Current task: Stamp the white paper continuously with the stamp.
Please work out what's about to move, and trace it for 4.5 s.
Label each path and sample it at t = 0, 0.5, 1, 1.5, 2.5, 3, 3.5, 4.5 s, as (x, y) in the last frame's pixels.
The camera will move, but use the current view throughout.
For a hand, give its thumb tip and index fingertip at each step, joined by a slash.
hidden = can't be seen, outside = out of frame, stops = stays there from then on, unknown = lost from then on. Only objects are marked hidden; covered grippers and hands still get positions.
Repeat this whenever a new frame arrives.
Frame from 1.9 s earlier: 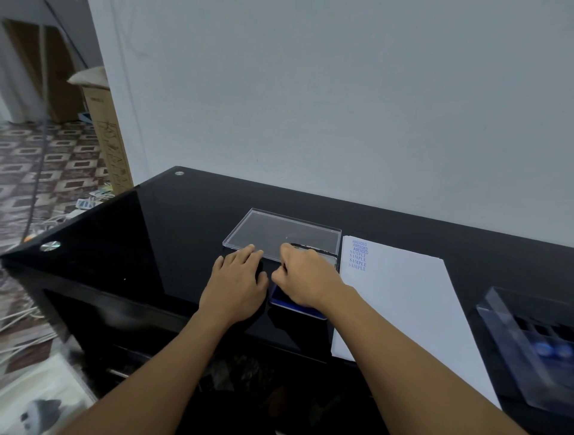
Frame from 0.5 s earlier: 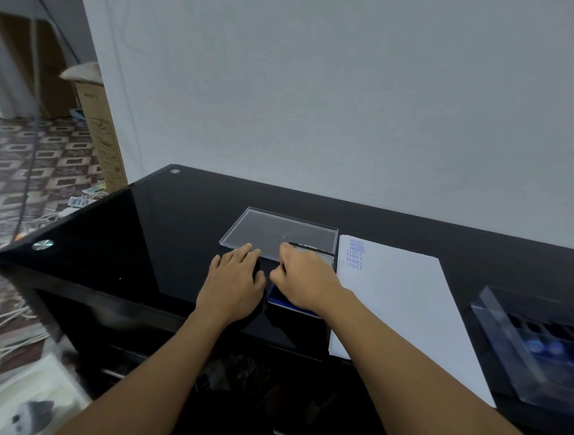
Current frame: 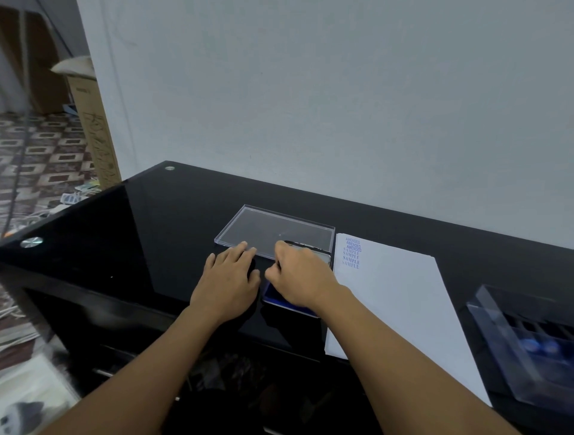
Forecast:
purple-handled rubber stamp: hidden (294, 258) (359, 235) (362, 248) (354, 258) (350, 259) (348, 260) (346, 262)
left hand: (256, 266)/(253, 243) (263, 250)/(259, 226) (318, 223)/(316, 210) (335, 235)/(328, 242) (345, 262)/(325, 241) (337, 260)/(321, 247) (340, 260)/(324, 252) (338, 258)/(323, 253)
right hand: (272, 264)/(281, 265) (289, 250)/(292, 250) (349, 220)/(365, 233) (358, 234)/(367, 245) (349, 247)/(358, 255) (345, 249)/(357, 258) stops

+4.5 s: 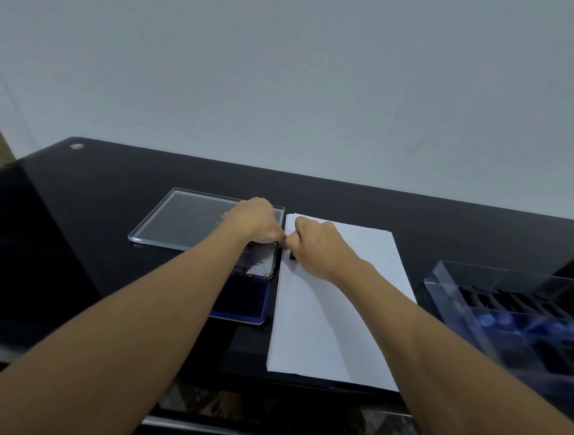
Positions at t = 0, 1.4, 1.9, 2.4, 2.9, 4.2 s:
purple-handled rubber stamp: (294, 249) (294, 250) (295, 249) (332, 201) (331, 204) (249, 281)
left hand: (286, 246)/(270, 239) (281, 245)/(271, 241) (279, 225)/(271, 210) (257, 196)/(249, 174) (240, 203)/(235, 180) (178, 276)/(178, 252)
right hand: (293, 235)/(306, 244) (292, 230)/(299, 241) (298, 234)/(307, 243) (329, 182)/(336, 192) (326, 190)/(332, 197) (240, 282)/(249, 285)

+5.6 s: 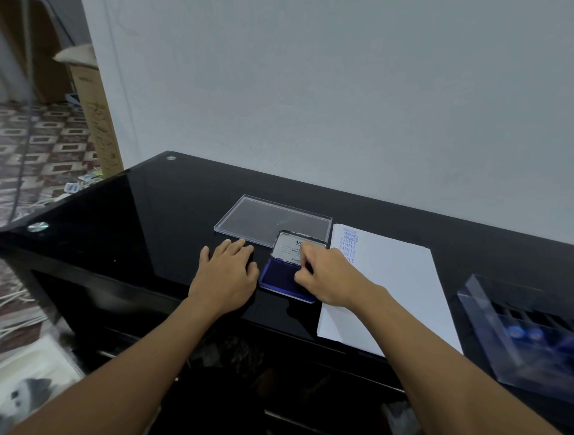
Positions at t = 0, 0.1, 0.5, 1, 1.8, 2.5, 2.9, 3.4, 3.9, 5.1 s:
purple-handled rubber stamp: (308, 268) (307, 268) (308, 268) (307, 268) (306, 268) (306, 268) (307, 268) (307, 267) (352, 228) (349, 250)
left hand: (252, 260)/(251, 244) (252, 260)/(250, 244) (252, 260)/(250, 243) (252, 260)/(250, 243) (252, 260)/(250, 243) (251, 260)/(251, 244) (255, 252)/(255, 242) (274, 237)/(272, 225) (310, 211)/(311, 206) (340, 255)/(324, 238)
right hand: (300, 268)/(306, 269) (301, 267)/(306, 269) (301, 267)/(306, 269) (300, 267)/(305, 269) (300, 267)/(305, 269) (299, 266)/(305, 269) (300, 266)/(307, 269) (298, 267)/(305, 267) (351, 221)/(353, 223) (342, 243)/(358, 247)

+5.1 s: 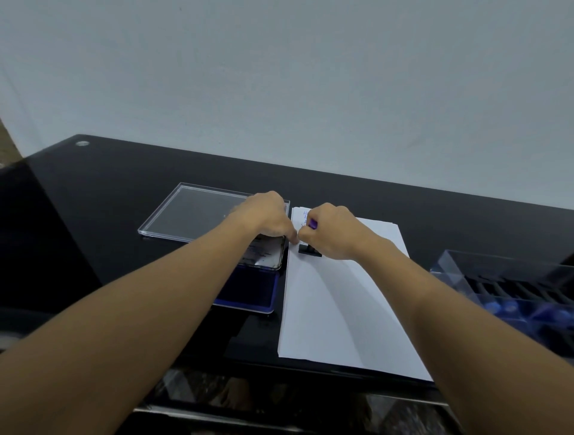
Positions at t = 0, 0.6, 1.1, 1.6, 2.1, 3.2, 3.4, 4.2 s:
purple-handled rubber stamp: (310, 240) (306, 244) (301, 248) (300, 248) (299, 249) (298, 251) (298, 252) (333, 216)
left hand: (301, 246)/(281, 227) (297, 241)/(279, 226) (300, 243)/(281, 230) (297, 242)/(280, 232) (296, 240)/(279, 232) (296, 239)/(281, 235) (292, 234)/(279, 231) (285, 203)/(282, 196)
right hand: (301, 232)/(320, 236) (296, 231)/(316, 239) (297, 233)/(312, 238) (299, 233)/(312, 238) (296, 231)/(312, 239) (298, 232)/(313, 239) (300, 231)/(312, 239) (335, 196)/(346, 208)

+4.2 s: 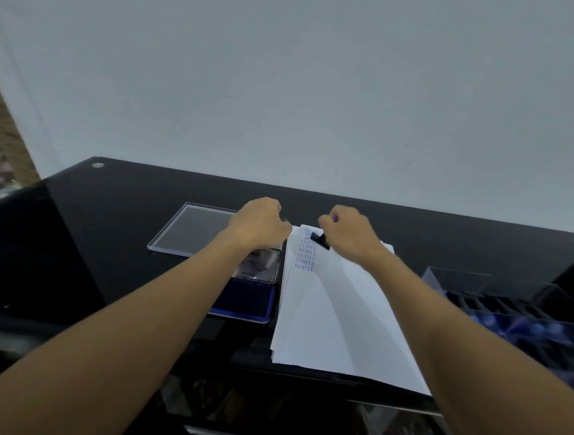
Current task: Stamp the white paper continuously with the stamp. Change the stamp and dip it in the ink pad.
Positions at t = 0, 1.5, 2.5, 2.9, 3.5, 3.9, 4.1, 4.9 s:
purple-handled rubber stamp: (324, 235) (393, 254) (491, 329) (476, 347) (473, 356) stops
left hand: (281, 222)/(279, 216) (361, 290)/(346, 261) (456, 301)/(438, 277) (448, 301)/(432, 280) (443, 300)/(430, 279) (460, 305)/(446, 285) (469, 295)/(451, 267) (450, 295)/(439, 279)
right hand: (326, 217)/(336, 228) (394, 242)/(394, 248) (507, 318)/(491, 328) (477, 331)/(463, 340) (476, 339)/(459, 341) (490, 323)/(479, 333) (509, 288)/(490, 295) (465, 300)/(467, 320)

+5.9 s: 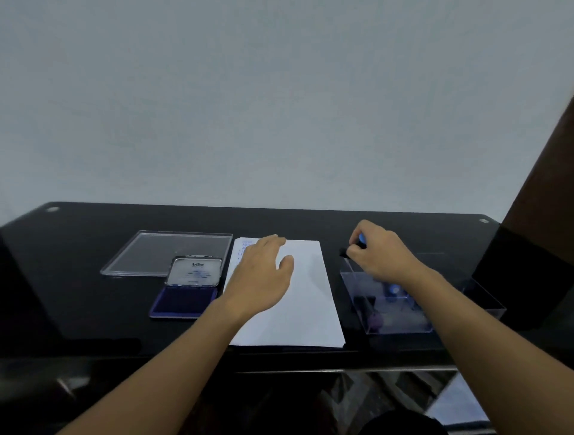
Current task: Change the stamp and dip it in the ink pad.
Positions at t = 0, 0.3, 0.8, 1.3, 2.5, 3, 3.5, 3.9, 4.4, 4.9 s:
blue-handled rubber stamp: (355, 246) (291, 242) (219, 255) (169, 273) (162, 282) stops
left hand: (287, 253)/(284, 234) (220, 253)/(219, 241) (139, 271)/(152, 258) (134, 290)/(139, 271) (135, 293)/(141, 277) stops
right hand: (352, 245)/(356, 246) (287, 240)/(293, 240) (215, 250)/(219, 253) (165, 268)/(170, 273) (156, 283)/(164, 282) stops

